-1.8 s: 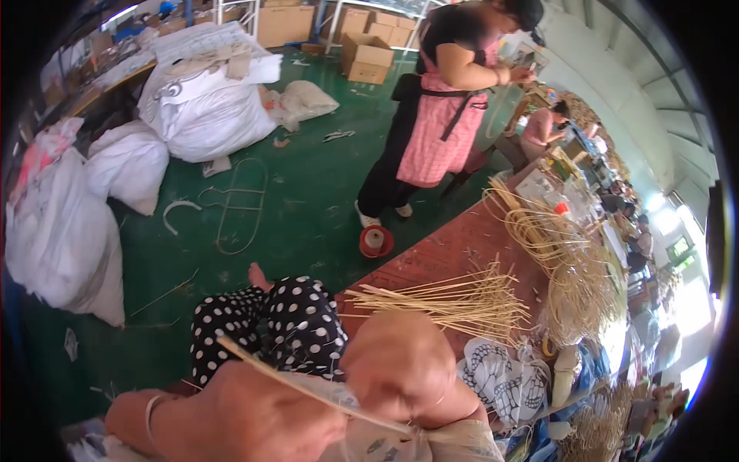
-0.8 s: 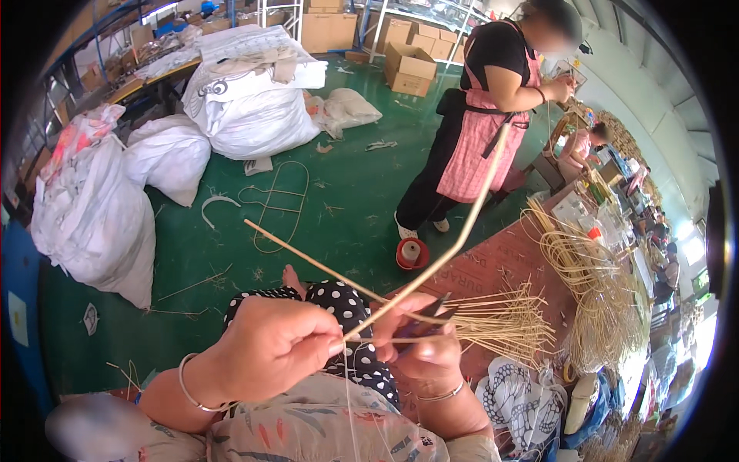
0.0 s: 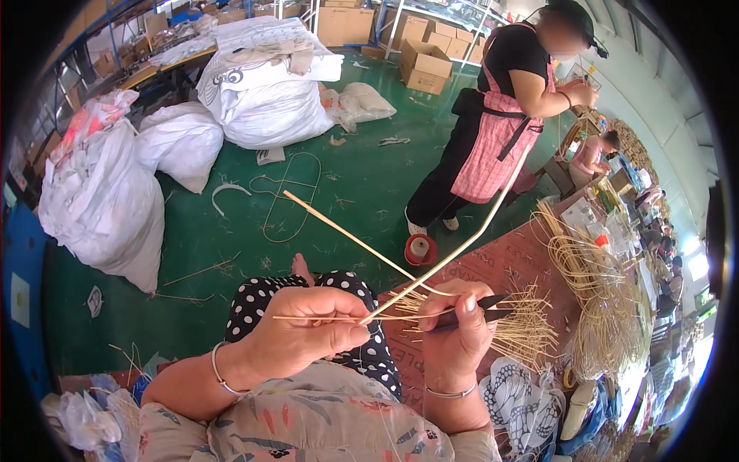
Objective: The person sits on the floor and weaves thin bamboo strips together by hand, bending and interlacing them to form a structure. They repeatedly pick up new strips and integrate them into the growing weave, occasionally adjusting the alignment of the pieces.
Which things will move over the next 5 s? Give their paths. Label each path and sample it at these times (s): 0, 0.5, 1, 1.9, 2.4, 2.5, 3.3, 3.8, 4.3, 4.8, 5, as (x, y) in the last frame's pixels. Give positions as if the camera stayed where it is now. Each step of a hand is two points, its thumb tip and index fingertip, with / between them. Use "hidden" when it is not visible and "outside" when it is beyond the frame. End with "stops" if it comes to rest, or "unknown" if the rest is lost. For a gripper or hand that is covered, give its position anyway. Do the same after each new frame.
crossed bamboo strip frame: (413, 285) (404, 420) (412, 388) (391, 317) (412, 326) (411, 328) (383, 330) (371, 274) (425, 413) (395, 298) (367, 296)
small black thread snips: (473, 311) hidden hidden (390, 341) (436, 408) (427, 398) (369, 328) (365, 365) (371, 361) (376, 357) (378, 355)
white binding thread: hidden hidden (399, 416) (358, 393) (346, 403) (343, 410) (340, 409) (343, 383) (378, 431) (362, 397) (351, 386)
left hand: (359, 338)/(367, 319) (370, 451)/(381, 438) (378, 411)/(374, 404) (357, 348)/(354, 335) (343, 360)/(348, 351) (344, 363)/(344, 357) (338, 357)/(333, 349) (328, 304)/(326, 297) (354, 415)/(357, 397) (343, 329)/(344, 322) (335, 321)/(333, 319)
right hand: (470, 302)/(454, 305) (423, 429)/(392, 425) (403, 356)/(401, 344) (360, 362)/(349, 359) (376, 394)/(374, 375) (373, 365)/(368, 341) (351, 350)/(339, 352) (335, 372)/(337, 377) (378, 454)/(368, 439) (341, 330)/(344, 323) (330, 356)/(343, 348)

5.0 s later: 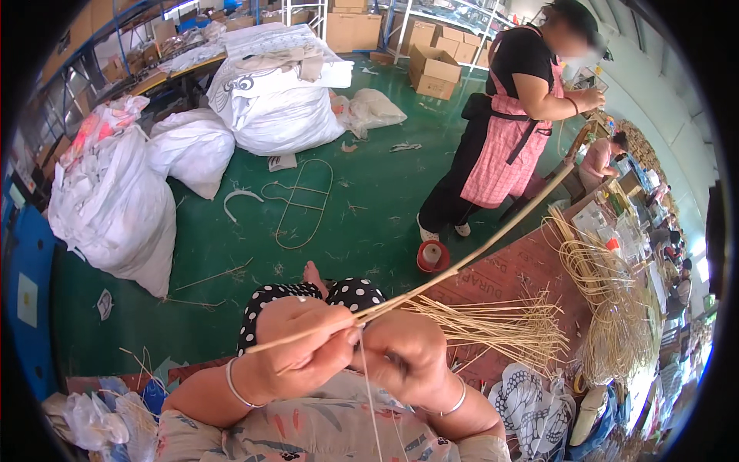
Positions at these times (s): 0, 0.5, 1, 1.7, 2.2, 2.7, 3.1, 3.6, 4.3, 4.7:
crossed bamboo strip frame: (387, 305) (433, 434) (420, 357) (400, 311) (444, 414) (411, 397) (399, 289) (431, 306) (385, 306) (380, 284)
small black thread snips: (396, 363) (421, 372) (448, 381) (402, 327) (402, 339) (401, 353) (401, 363) (400, 355) (399, 344) (441, 298)
white binding thread: (369, 393) (363, 407) (355, 423) (371, 401) (380, 415) (390, 432) (369, 395) (380, 398) (358, 400) hidden
left hand: (354, 329)/(353, 328) (363, 423)/(367, 409) (355, 380)/(357, 369) (360, 338)/(359, 329) (365, 410)/(370, 397) (362, 407)/(376, 397) (360, 334)/(352, 327) (376, 378)/(367, 342) (366, 364)/(358, 331) (343, 334)/(348, 317)
right hand: (349, 364)/(362, 356) outside (402, 397)/(407, 372) (368, 339)/(356, 333) outside (379, 412)/(378, 387) (359, 348)/(372, 333) (369, 355)/(401, 329) (376, 351)/(408, 315) (424, 287)/(420, 292)

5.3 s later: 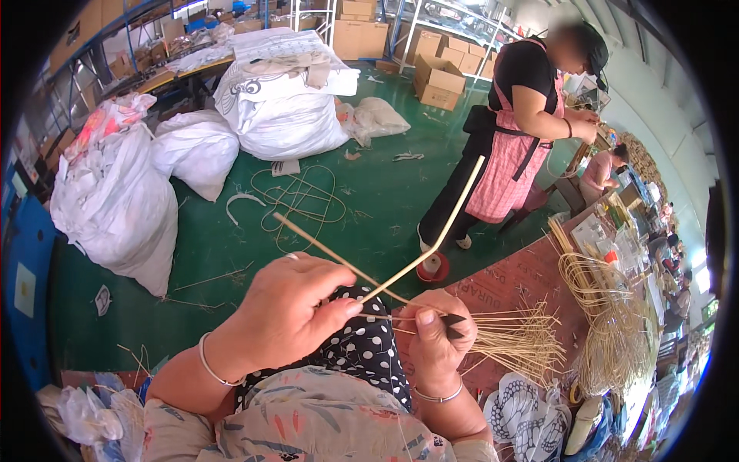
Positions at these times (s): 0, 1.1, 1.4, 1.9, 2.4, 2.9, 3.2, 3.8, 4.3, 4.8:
crossed bamboo strip frame: (381, 289) (412, 355) (421, 374) (422, 351) (420, 377) (402, 379) (414, 338) (406, 347) (418, 367) (411, 381)
small black thread snips: (448, 325) hidden hidden hidden (444, 437) (458, 401) (465, 380) (418, 379) (429, 423) (456, 345)
white binding thread: hidden hidden (400, 426) (390, 416) (383, 431) (379, 430) (381, 413) (377, 418) (382, 421) (364, 426)
left hand: (346, 309)/(348, 286) (371, 453)/(390, 440) (392, 400)/(394, 380) (383, 378)/(377, 365) (377, 396)/(384, 384) (372, 401)/(373, 387) (370, 369)/(366, 358) (365, 376)/(359, 364) (360, 388)/(368, 372) (366, 401)/(370, 395)
right hand: (423, 311)/(418, 313) outside (392, 371)/(394, 364) (380, 379)/(388, 360) (425, 440)/(410, 396) (400, 377)/(390, 348) (429, 366)/(446, 346) (384, 390)/(389, 365) (374, 402)/(379, 387) (446, 374)/(431, 336)

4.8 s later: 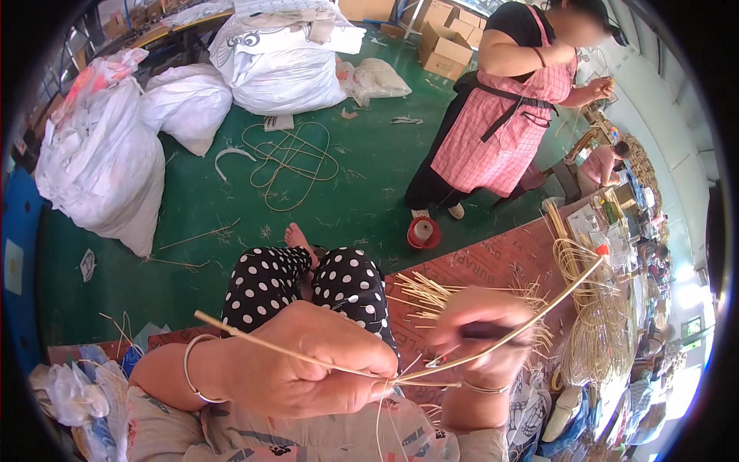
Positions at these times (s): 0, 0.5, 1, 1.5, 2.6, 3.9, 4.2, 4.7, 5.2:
crossed bamboo strip frame: (433, 371) (424, 363) (414, 329) (214, 245) (386, 280) (384, 279) (395, 309) (406, 313) (389, 274)
small black thread snips: (485, 331) hidden hidden hidden hidden (402, 330) (443, 339) (403, 326) (444, 284)
white binding thread: (379, 422) (401, 422) (383, 408) hidden (366, 375) (372, 375) (370, 398) (387, 392) hidden
left hand: (381, 393)/(385, 385) (395, 387)/(393, 371) (358, 358)/(352, 342) (204, 275)/(198, 270) (353, 306)/(354, 299) (365, 311)/(361, 297) (378, 353)/(365, 324) (387, 358)/(381, 325) (335, 278)/(347, 278)
right hand: (472, 363)/(456, 318) (385, 361)/(384, 360) (496, 446)/(469, 442) (443, 442)/(446, 420) (356, 298)/(357, 296) (373, 310)/(378, 300) (417, 347)/(454, 307) (414, 322)/(424, 304) (414, 291)/(428, 289)

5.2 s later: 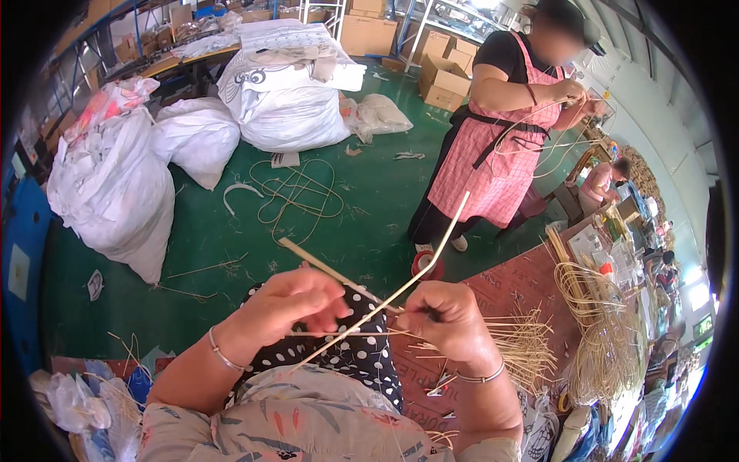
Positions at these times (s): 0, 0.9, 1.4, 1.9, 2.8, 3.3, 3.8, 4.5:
crossed bamboo strip frame: (379, 306) (134, 394) hidden hidden hidden hidden hidden hidden
small black thread snips: (430, 314) hidden hidden hidden hidden hidden hidden (468, 352)
crossed bent bamboo strips: hidden hidden hidden hidden (486, 369) (556, 371) (514, 240) (453, 306)
left hand: (329, 310)/(341, 310) (134, 409)/(140, 410) (166, 392)/(155, 387) (172, 362)/(165, 357) (170, 340)/(165, 334) (201, 321)/(196, 314) (377, 289)/(390, 261) (365, 321)/(374, 319)
right hand: (402, 321)/(414, 319) (399, 316)/(396, 317) (431, 347)/(435, 347) (464, 369)/(462, 373) (492, 370)/(490, 374) (543, 364)/(541, 369) (359, 303)/(360, 300) (458, 361)/(445, 327)

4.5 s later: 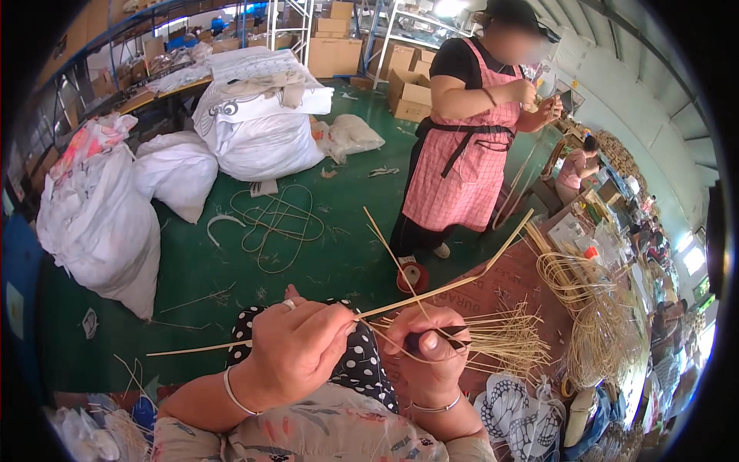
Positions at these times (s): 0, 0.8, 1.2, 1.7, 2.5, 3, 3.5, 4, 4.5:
small black thread snips: (436, 340) (410, 334) (397, 332) (405, 340) (421, 369) (431, 388) (422, 365) (413, 342) (386, 331)
white binding thread: hidden hidden hidden hidden hidden (383, 401) (370, 409) (370, 411) (357, 405)
crossed bent bamboo strips: (416, 299) (407, 288) (412, 287) (435, 310) (442, 414) (447, 337) (423, 346) (441, 357) (411, 342)
thin straight bamboo strip: (248, 343) (247, 342) (356, 318) (393, 338) (316, 355) (263, 362) hidden hidden hidden
left hand: (340, 321)/(346, 317) (339, 319)/(345, 305) (361, 337)/(356, 316) (373, 347)/(373, 343) (380, 419)/(389, 413) (363, 358)/(374, 345) (367, 366)/(370, 362) (369, 378)/(372, 375) (354, 359)/(358, 345)
right hand: (427, 348)/(413, 320) (374, 336)/(386, 306) (404, 328)/(387, 305) (414, 354)/(376, 338) (399, 377)/(394, 371) (383, 384)/(382, 367) (385, 361)/(383, 326) (379, 360)/(373, 351) (370, 358)/(358, 354)

